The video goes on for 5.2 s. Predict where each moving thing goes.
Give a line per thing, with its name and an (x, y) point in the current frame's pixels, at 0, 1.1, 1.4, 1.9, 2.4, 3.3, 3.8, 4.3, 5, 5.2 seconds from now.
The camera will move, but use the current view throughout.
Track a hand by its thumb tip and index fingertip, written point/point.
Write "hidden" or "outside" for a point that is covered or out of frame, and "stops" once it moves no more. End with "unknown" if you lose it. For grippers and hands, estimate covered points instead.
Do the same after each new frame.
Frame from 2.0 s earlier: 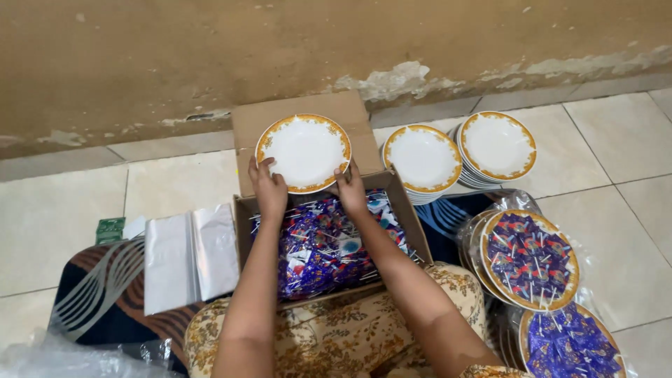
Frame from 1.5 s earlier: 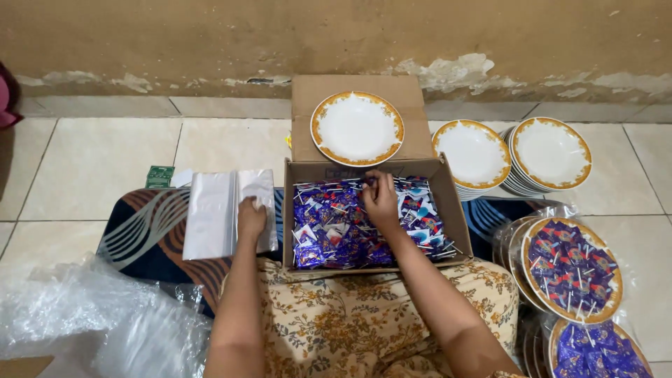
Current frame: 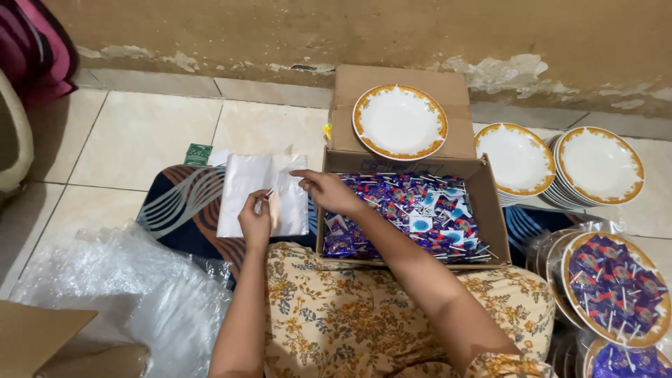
clear plastic bag: (288, 195) (263, 177) (281, 162) (372, 193) (370, 140) (386, 154) (391, 150) (387, 149) (376, 149) (362, 146)
left hand: (263, 201)/(267, 192) (220, 219)/(221, 216) (214, 214)/(215, 209) (292, 188)/(289, 185) (307, 160)/(307, 156) (343, 171)/(340, 168) (364, 193)/(360, 185) (357, 184)/(356, 187) (363, 190)/(361, 184) (347, 177)/(344, 179)
right hand: (309, 187)/(292, 173) (292, 154)/(288, 149) (345, 146)/(339, 143) (438, 181)/(447, 169) (491, 150)/(488, 144) (416, 186)/(421, 160) (429, 173)/(444, 167) (420, 174)/(426, 166) (413, 159)/(421, 144) (454, 144)/(428, 153)

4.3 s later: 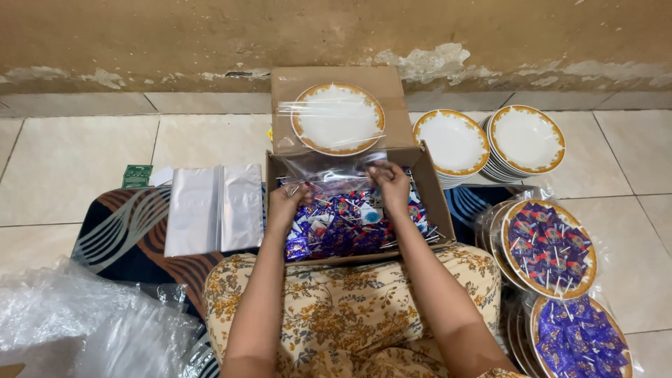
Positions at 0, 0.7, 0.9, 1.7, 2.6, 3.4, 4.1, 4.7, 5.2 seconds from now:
white plate with orange patterned rim: (338, 119) (338, 119) (338, 119) (385, 139) (362, 216) (364, 203) (366, 160) (351, 156) (363, 139)
clear plastic bag: (334, 147) (322, 148) (310, 146) (301, 139) (319, 142) (323, 143) (344, 142) (340, 146) (361, 137)
left hand: (307, 185)/(308, 188) (314, 191)/(312, 185) (299, 179)/(296, 181) (286, 160)/(284, 163) (317, 169)/(320, 173) (328, 187)/(325, 185) (344, 182)/(338, 184) (326, 173)/(325, 178) (320, 166)/(324, 171)
right hand: (368, 169)/(374, 160) (361, 155)/(366, 139) (399, 136)/(376, 147) (429, 142)/(425, 145) (402, 190)/(401, 192) (410, 187)/(408, 191) (388, 187)/(403, 181) (391, 177)/(391, 175) (387, 169)/(387, 169)

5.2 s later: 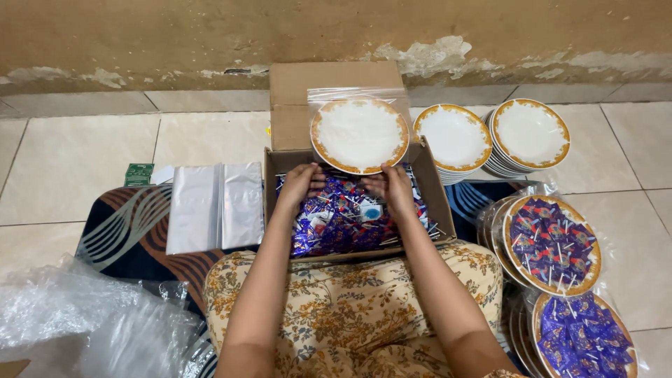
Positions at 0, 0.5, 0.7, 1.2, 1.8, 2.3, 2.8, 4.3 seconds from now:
white plate with orange patterned rim: (359, 134) (358, 133) (357, 131) (344, 125) (343, 123) (348, 119) stops
clear plastic bag: (357, 132) (356, 133) (356, 131) (341, 130) (341, 129) (343, 133) (338, 136) (341, 141)
left hand: (316, 162)/(320, 168) (321, 166)/(320, 164) (320, 173)/(319, 171) (315, 176)/(314, 174) (304, 160)/(308, 174) (314, 188)/(317, 187) (318, 182)/(320, 185) (346, 222)/(316, 170)
right hand: (383, 164)/(384, 165) (376, 166)/(399, 154) (366, 163)/(390, 157) (367, 156)/(375, 153) (364, 148)/(369, 150) (356, 149)/(362, 150) (360, 140)/(363, 140) (360, 183)/(387, 143)

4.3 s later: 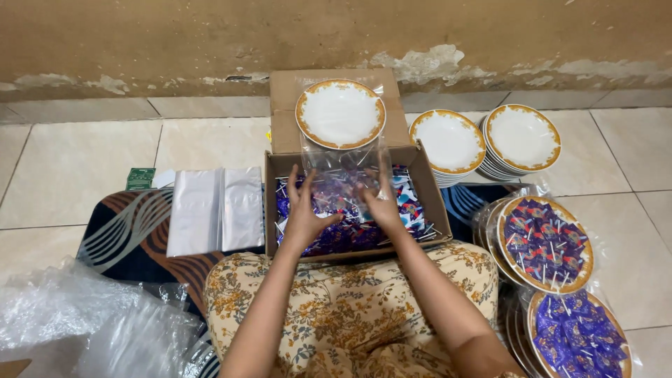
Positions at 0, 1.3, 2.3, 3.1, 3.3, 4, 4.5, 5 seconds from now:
left hand: (346, 220)/(316, 170) (315, 192)/(318, 188) (297, 200)/(300, 195) (307, 188)/(308, 190) (308, 161)/(314, 163) (300, 157)/(304, 166) (310, 172)/(313, 179) (300, 142)/(309, 144)
right hand: (358, 183)/(384, 144) (381, 209)/(385, 184) (404, 182)/(404, 176) (389, 178)/(388, 169) (384, 192)/(378, 191) (378, 182)/(373, 183) (392, 148)/(391, 155) (386, 153)/(381, 159)

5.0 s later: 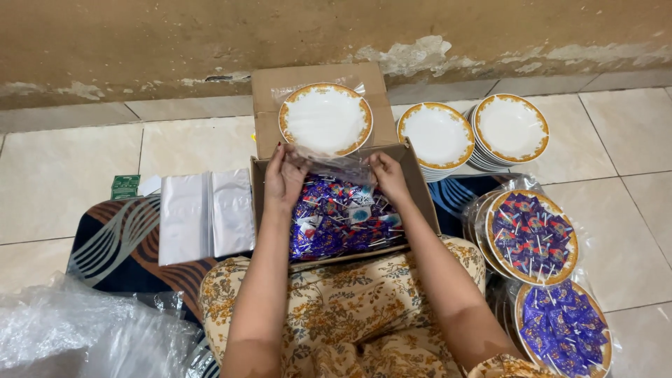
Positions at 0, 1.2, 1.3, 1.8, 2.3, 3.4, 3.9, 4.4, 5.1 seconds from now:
left hand: (282, 146)/(290, 148) (282, 175)/(288, 165) (284, 176)/(288, 164) (288, 168)/(290, 164) (309, 175)/(291, 152) (284, 182)/(281, 168) (296, 200)/(292, 185) (300, 182)/(303, 181) (286, 152)/(285, 159)
right hand: (370, 153)/(365, 159) (371, 180)/(370, 165) (369, 181)/(365, 165) (369, 167)/(378, 148) (376, 163)/(378, 143) (387, 160)/(390, 154) (388, 157)/(389, 143) (383, 139)/(382, 140) (379, 151)/(381, 161)

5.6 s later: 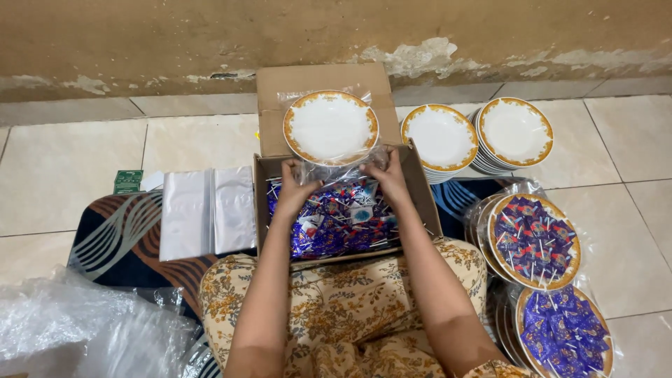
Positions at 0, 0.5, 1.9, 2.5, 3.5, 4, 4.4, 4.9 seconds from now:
left hand: (322, 186)/(300, 165) (297, 177)/(291, 160) (283, 170)/(280, 159) (295, 190)/(293, 174) (286, 157)/(287, 161) (289, 162)/(291, 160) (285, 159)/(286, 161) (284, 165)/(272, 163)
right hand: (359, 168)/(380, 149) (381, 154)/(388, 145) (383, 161)/(383, 153) (387, 151)/(385, 144) (368, 152)/(374, 162) (375, 151)/(371, 153) (354, 161)/(370, 148) (375, 157)/(377, 144)

